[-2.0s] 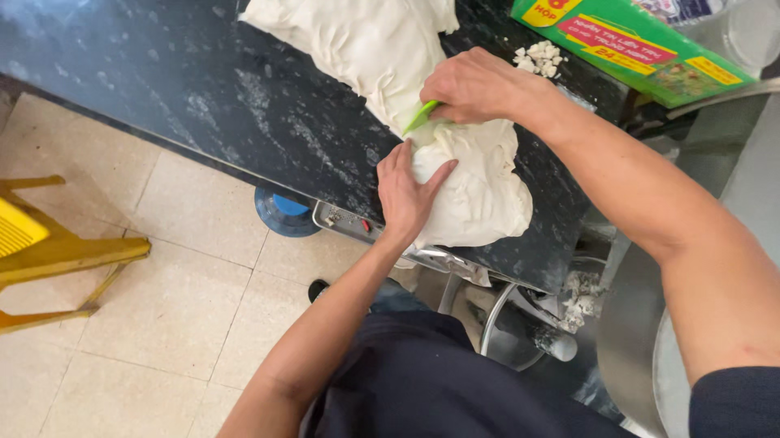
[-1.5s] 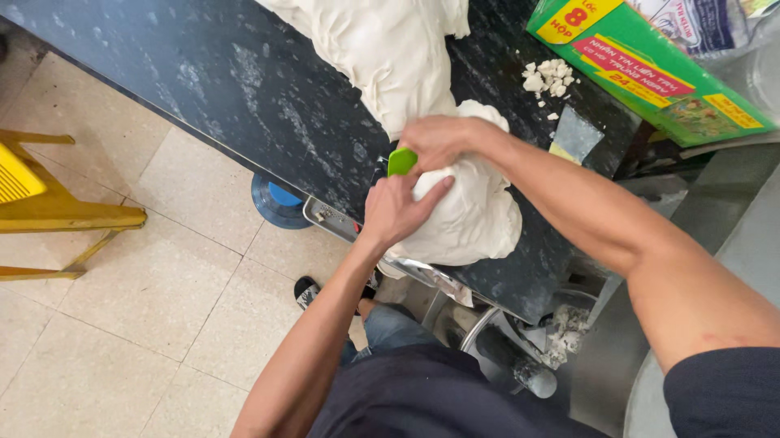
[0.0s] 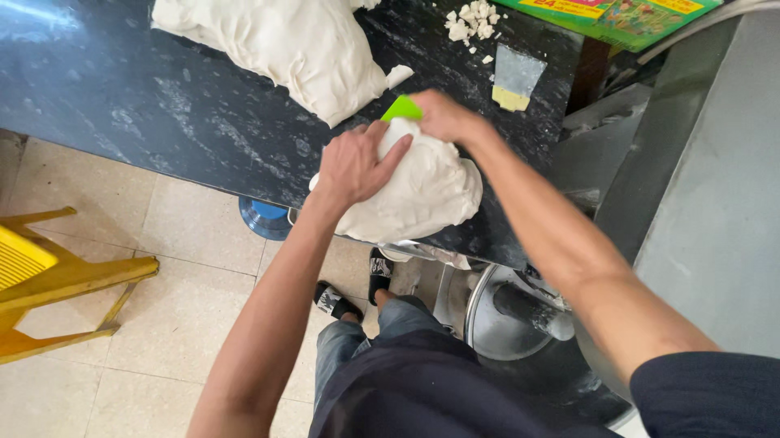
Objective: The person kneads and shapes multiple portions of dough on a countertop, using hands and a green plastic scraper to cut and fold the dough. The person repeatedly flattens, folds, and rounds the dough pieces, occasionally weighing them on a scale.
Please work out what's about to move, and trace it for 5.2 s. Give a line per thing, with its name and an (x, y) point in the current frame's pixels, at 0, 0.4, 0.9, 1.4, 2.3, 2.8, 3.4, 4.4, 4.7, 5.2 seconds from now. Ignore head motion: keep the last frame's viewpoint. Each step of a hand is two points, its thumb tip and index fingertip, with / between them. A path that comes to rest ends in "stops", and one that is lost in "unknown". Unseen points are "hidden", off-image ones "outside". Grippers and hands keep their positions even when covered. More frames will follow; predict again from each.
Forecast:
green plastic scraper: (403, 111) (514, 151) (307, 43) outside outside outside outside stops
large round dough portion: (408, 185) (388, 172) (333, 180) outside outside outside outside outside outside outside
left hand: (407, 143)/(384, 129) (339, 131)/(299, 113) (308, 150)/(316, 159) outside outside outside outside outside outside outside
right hand: (398, 122)/(387, 114) (521, 126)/(524, 119) (367, 162)/(353, 151) outside outside outside outside outside outside outside

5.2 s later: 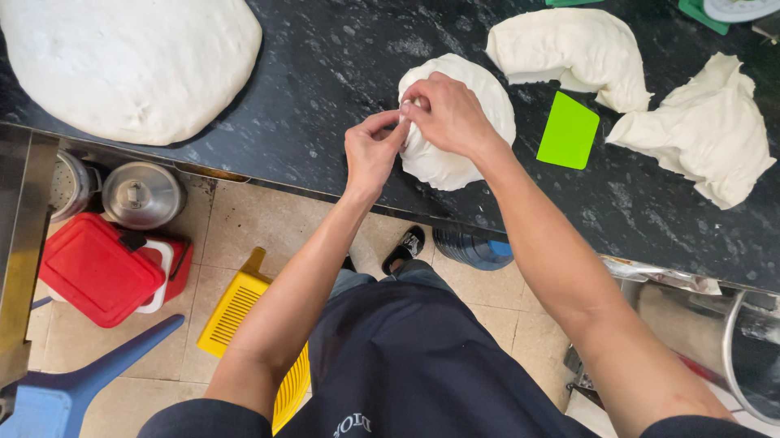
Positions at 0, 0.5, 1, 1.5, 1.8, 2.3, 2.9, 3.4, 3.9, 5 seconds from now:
large round dough portion: (456, 122) (449, 124) (452, 124) (458, 138) (458, 138) (458, 138) (453, 117) (432, 97) (446, 67) (395, 95)
left hand: (407, 118)/(405, 111) (415, 110)/(418, 108) (405, 91)/(414, 109) (622, 93)/(618, 76) (708, 133)/(717, 96) (420, 80)/(372, 62) (421, 30)/(439, 62) (392, 91)/(371, 111) (413, 59)/(403, 65) (386, 31)/(338, 17)
right hand: (405, 109)/(407, 101) (423, 99)/(421, 93) (443, 75)/(431, 86) (761, 133)/(727, 139) outside (579, 141)/(578, 124) (497, 76)/(466, 90) (479, 102)/(500, 95) (474, 59)/(470, 37) (407, 47)/(428, 29)

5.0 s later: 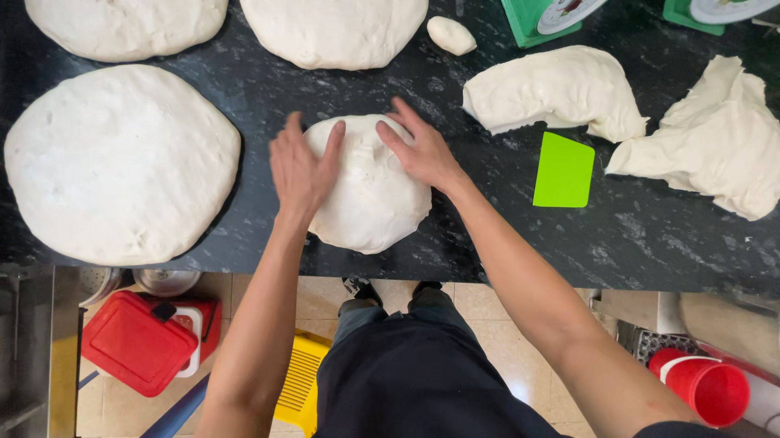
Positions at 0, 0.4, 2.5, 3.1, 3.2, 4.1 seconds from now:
green plastic scraper: (564, 172) (564, 172) (547, 159) (559, 126) (539, 66) (503, 119)
large round dough portion: (366, 183) (369, 189) outside outside stops
left hand: (348, 123)/(303, 113) (305, 169)/(265, 140) outside (488, 131)/(460, 67) (490, 128)/(465, 57) (491, 137)/(474, 89)
right hand: (371, 134)/(391, 104) (411, 173)/(436, 119) (544, 157)/(569, 131) (556, 132)/(564, 96) (538, 64)/(543, 53) (499, 115)/(499, 109)

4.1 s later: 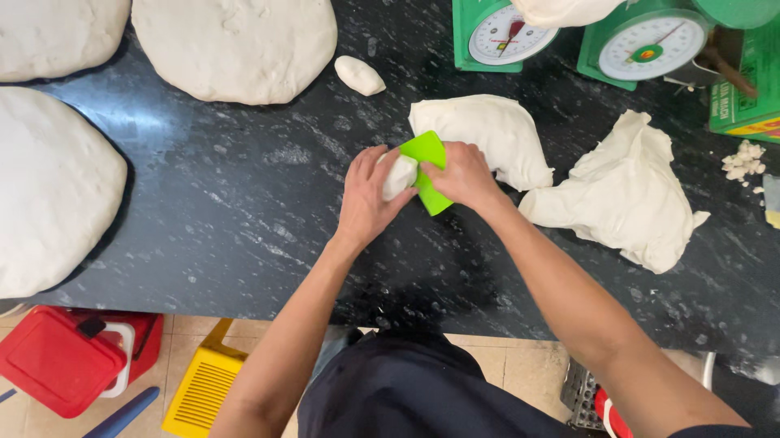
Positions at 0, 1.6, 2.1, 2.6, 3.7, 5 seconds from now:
green plastic scraper: (428, 170) (465, 217) (466, 222) (445, 132) (490, 214) (467, 141)
small cut dough piece: (397, 176) hidden hidden outside hidden (428, 63)
left hand: (412, 189)/(392, 142) outside outside (460, 4)/outside outside (460, 84)/(433, 44)
right hand: (426, 165)/(428, 158) (455, 213)/(453, 205) (457, 214)/(455, 208) (438, 122)/(444, 109) (490, 202)/(490, 192) (466, 151)/(478, 145)

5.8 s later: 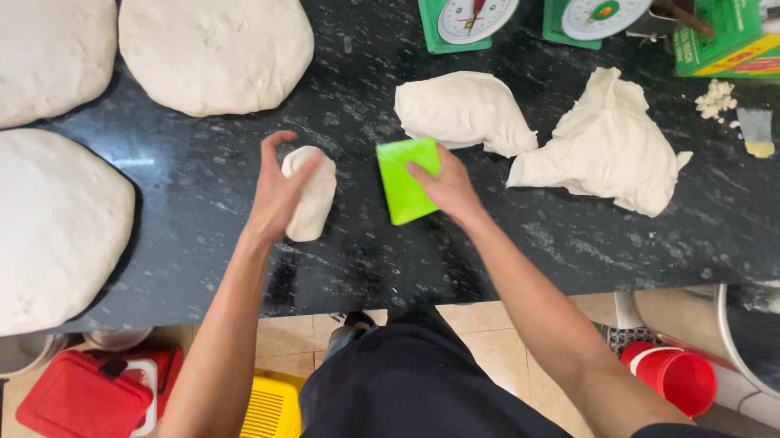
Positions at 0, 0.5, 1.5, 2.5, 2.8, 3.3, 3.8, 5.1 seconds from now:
green plastic scraper: (408, 179) (464, 176) stops
large round dough portion: outside outside outside (307, 184) (244, 208) (232, 194) (243, 190) (227, 191)
small cut dough piece: (310, 193) (297, 203) (297, 203) hidden hidden hidden hidden hidden
left hand: (311, 160)/(289, 139) (338, 111)/(309, 69) outside (274, 148)/(290, 163) (173, 167)/(219, 182) (190, 130)/(172, 104) (223, 129)/(211, 94) (246, 186)/(224, 151)
right hand: (410, 168)/(414, 158) (509, 87)/(522, 68) outside (333, 153)/(337, 150) (259, 157)/(268, 159) (199, 172)/(171, 123) (186, 180)/(165, 121) (252, 169)/(254, 124)

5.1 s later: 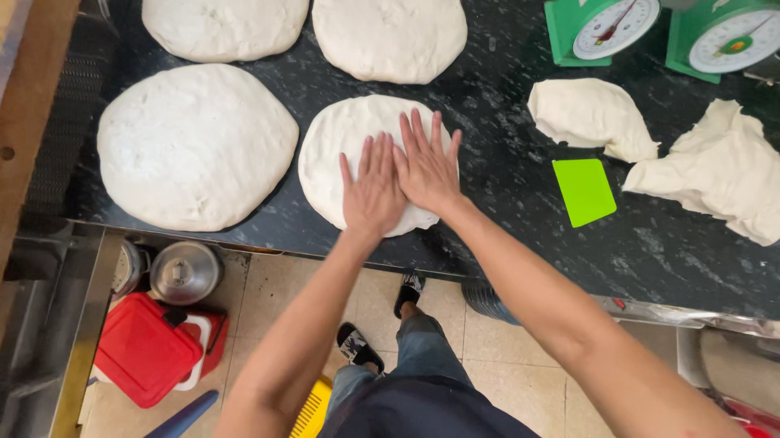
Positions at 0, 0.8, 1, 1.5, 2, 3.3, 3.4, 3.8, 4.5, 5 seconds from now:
large round dough portion: (372, 164) (382, 191) (389, 175) (389, 168) (404, 170) (389, 173) (386, 175) (389, 166) (387, 170) (382, 174)
left hand: (390, 163)/(377, 129) (461, 248)/(455, 204) (417, 154)/(407, 123) (378, 95)/(374, 78) (364, 130)/(350, 100) (416, 156)/(412, 142) (432, 135)/(433, 128) (449, 131)/(440, 120) (436, 124)/(429, 128) (442, 126)/(437, 131)
right hand: (396, 149)/(405, 112) (409, 138)/(416, 107) (408, 121)/(414, 89) (387, 101)/(396, 75) (371, 110)/(385, 82) (457, 130)/(459, 121) (453, 126)/(459, 121) (450, 115)/(444, 125) (455, 125)/(458, 118) (455, 130)/(449, 135)

